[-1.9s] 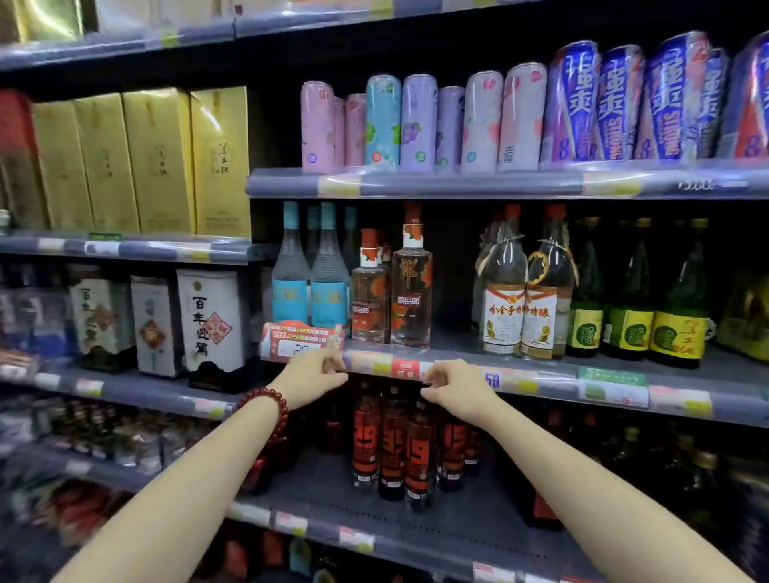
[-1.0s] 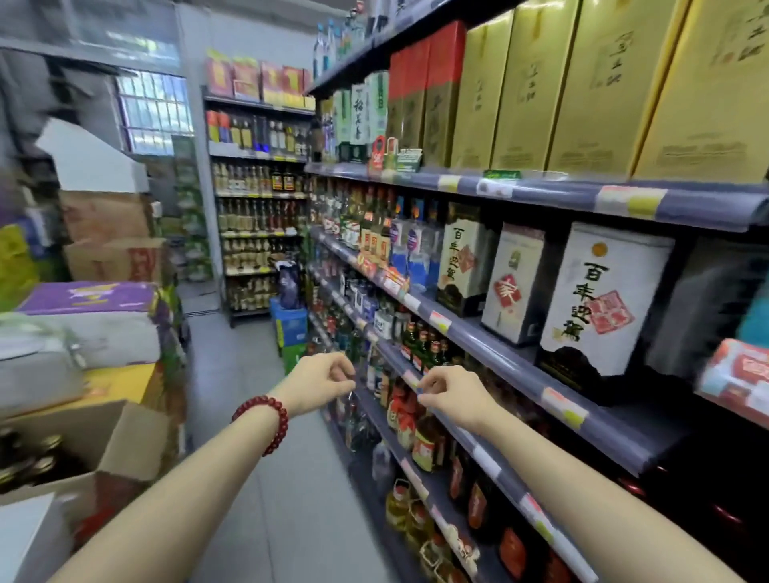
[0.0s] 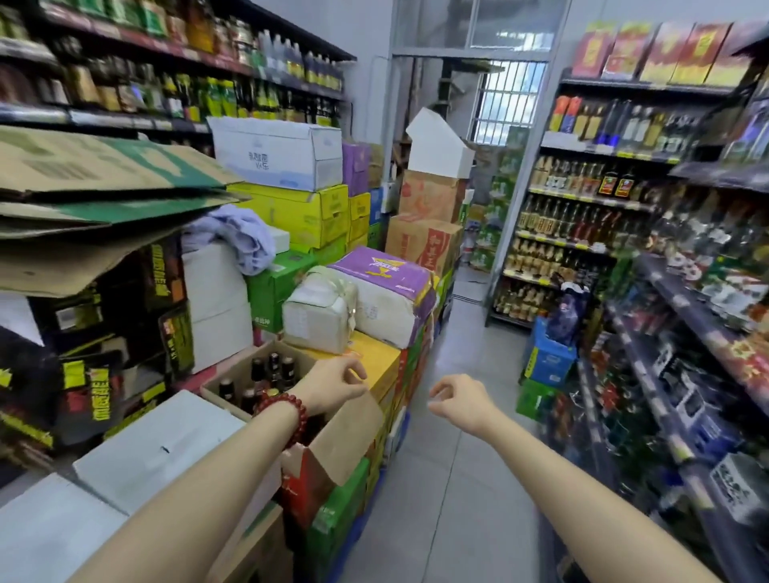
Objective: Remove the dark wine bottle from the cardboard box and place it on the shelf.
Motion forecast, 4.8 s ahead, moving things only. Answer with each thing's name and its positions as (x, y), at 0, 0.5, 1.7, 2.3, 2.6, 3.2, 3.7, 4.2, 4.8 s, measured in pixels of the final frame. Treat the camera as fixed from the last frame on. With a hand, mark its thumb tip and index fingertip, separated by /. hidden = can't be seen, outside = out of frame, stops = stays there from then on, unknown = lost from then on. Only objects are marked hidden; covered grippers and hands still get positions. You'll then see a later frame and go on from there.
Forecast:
dark wine bottle with orange 39 label: (250, 405) hidden (261, 407) (262, 354) (279, 292) (342, 253) (467, 266) outside hidden
left hand: (365, 386)/(364, 380) (279, 372)/(277, 371) (253, 406)/(232, 395) (273, 384)/(236, 377) (303, 330)/(264, 316) (354, 283)/(338, 275) (476, 305)/(474, 289) outside unknown
right hand: (430, 404)/(428, 400) (335, 365)/(333, 364) (250, 410)/(241, 405) (245, 342)/(245, 333) (256, 257)/(265, 261) (328, 220)/(332, 212) (475, 228)/(482, 220) outside unknown

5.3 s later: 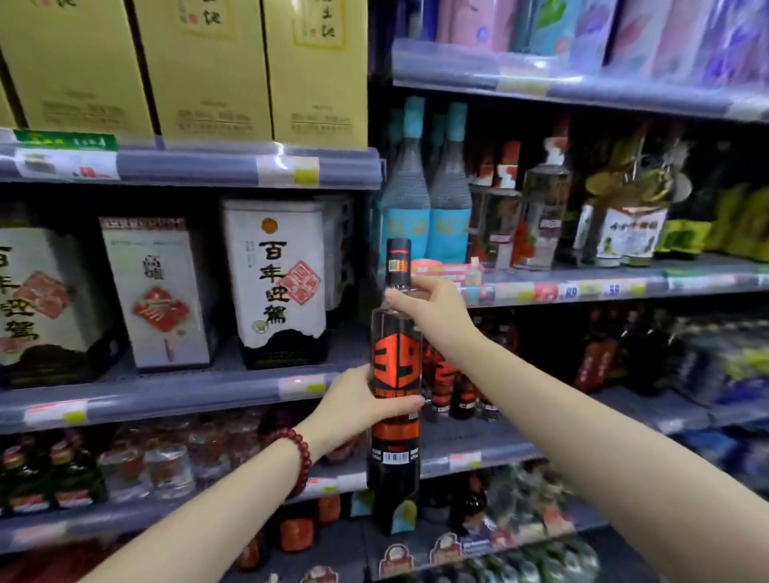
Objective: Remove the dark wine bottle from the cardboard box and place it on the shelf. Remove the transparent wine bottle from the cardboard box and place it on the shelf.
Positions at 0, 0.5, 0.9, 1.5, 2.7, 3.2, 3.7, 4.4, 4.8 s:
dark wine bottle with orange 39 label: (395, 376) (494, 429) (456, 422) (447, 380) (456, 384) (458, 382) (458, 382) hidden hidden
left hand: (422, 402)/(411, 383) (525, 461)/(495, 434) (480, 448)/(455, 426) (460, 402)/(445, 379) (472, 409)/(447, 389) (434, 409)/(423, 400) (266, 462)/(254, 450) outside unknown
right hand: (387, 294)/(386, 289) (485, 366)/(479, 360) (452, 369)/(447, 360) (446, 332)/(447, 327) (457, 357)/(457, 340) (467, 391)/(465, 381) (315, 448)/(310, 443) outside unknown

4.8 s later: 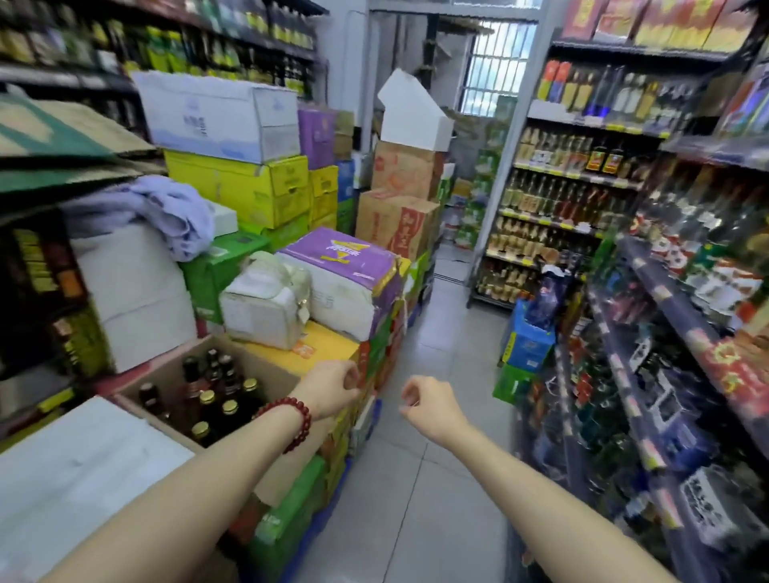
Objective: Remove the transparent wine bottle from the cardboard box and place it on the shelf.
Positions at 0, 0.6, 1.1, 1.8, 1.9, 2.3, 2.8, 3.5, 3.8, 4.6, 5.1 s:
transparent wine bottle with orange 25 label: (195, 385) (195, 385) (195, 385) (193, 381) (193, 381) (194, 371) (206, 302) (267, 257) (324, 254) (602, 409) outside
left hand: (360, 388)/(357, 379) (194, 362)/(192, 360) (177, 383)/(172, 380) (170, 403)/(128, 390) (170, 405)/(127, 392) (175, 403)/(130, 391) (228, 328)/(166, 313) (290, 291)/(258, 271) (345, 285)/(319, 259) (604, 477)/(602, 411) outside
right hand: (404, 407)/(402, 400) (236, 363)/(233, 361) (207, 346)/(205, 344) (183, 377)/(186, 363) (183, 376)/(185, 366) (183, 355)/(184, 346) (184, 269)/(196, 260) (250, 218)/(256, 206) (316, 239)/(318, 218) (599, 360)/(629, 344) outside

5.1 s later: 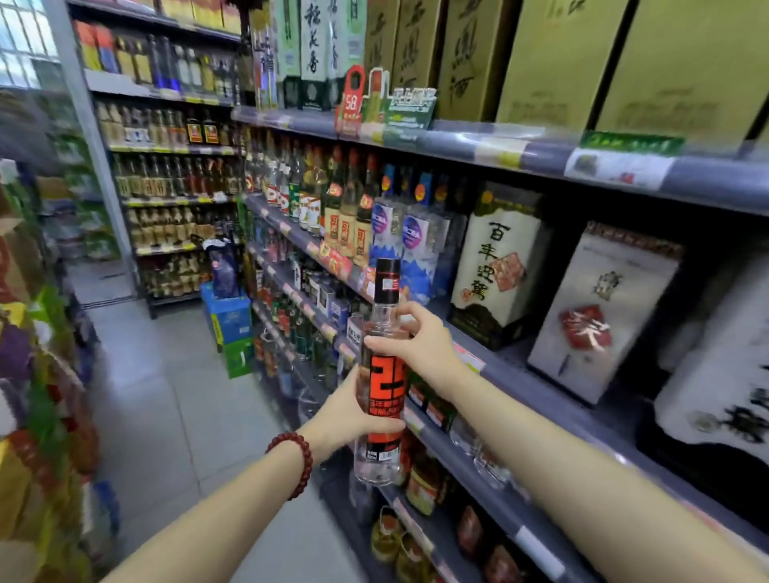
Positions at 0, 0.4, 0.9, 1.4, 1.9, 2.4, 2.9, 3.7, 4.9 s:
transparent wine bottle with orange 25 label: (382, 377) (456, 505) outside hidden hidden hidden hidden hidden hidden
left hand: (403, 427)/(385, 377) (474, 551)/(467, 460) outside unknown
right hand: (365, 340)/(384, 320) (445, 434)/(475, 404) outside unknown

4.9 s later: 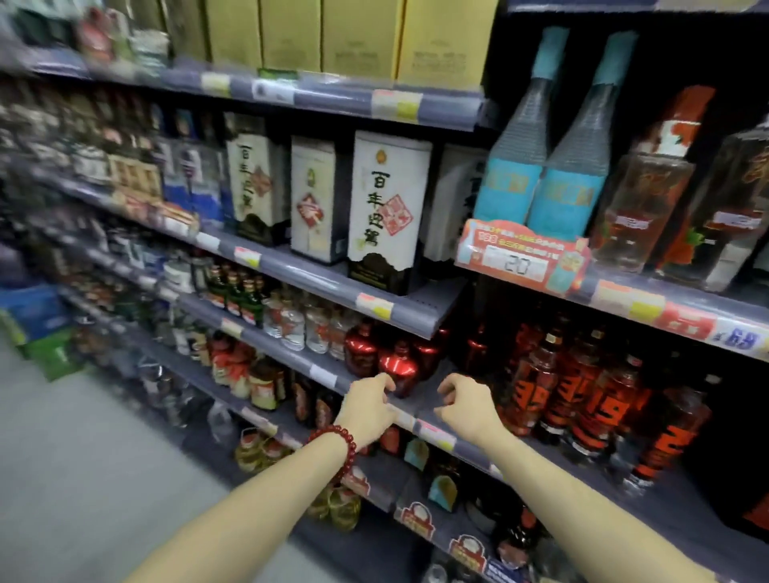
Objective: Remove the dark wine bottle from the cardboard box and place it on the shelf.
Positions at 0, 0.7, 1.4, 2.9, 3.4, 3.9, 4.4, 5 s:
left hand: (390, 407)/(391, 387) outside outside outside outside outside outside outside
right hand: (445, 411)/(439, 396) (98, 365)/(87, 357) outside outside outside unknown

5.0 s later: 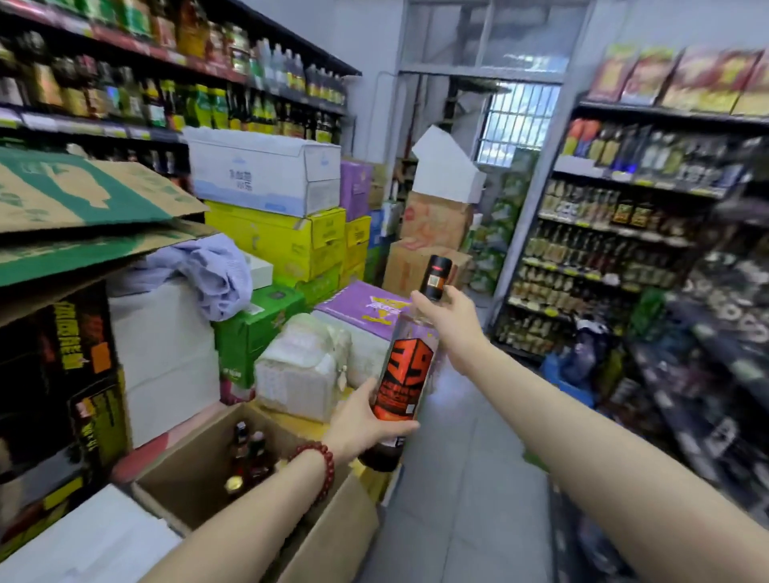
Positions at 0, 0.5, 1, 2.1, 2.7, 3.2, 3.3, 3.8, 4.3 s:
dark wine bottle with orange 39 label: (406, 367) outside hidden hidden hidden hidden hidden hidden hidden
left hand: (418, 432)/(400, 399) outside unknown
right hand: (410, 295)/(419, 291) (656, 437)/(688, 449) unknown

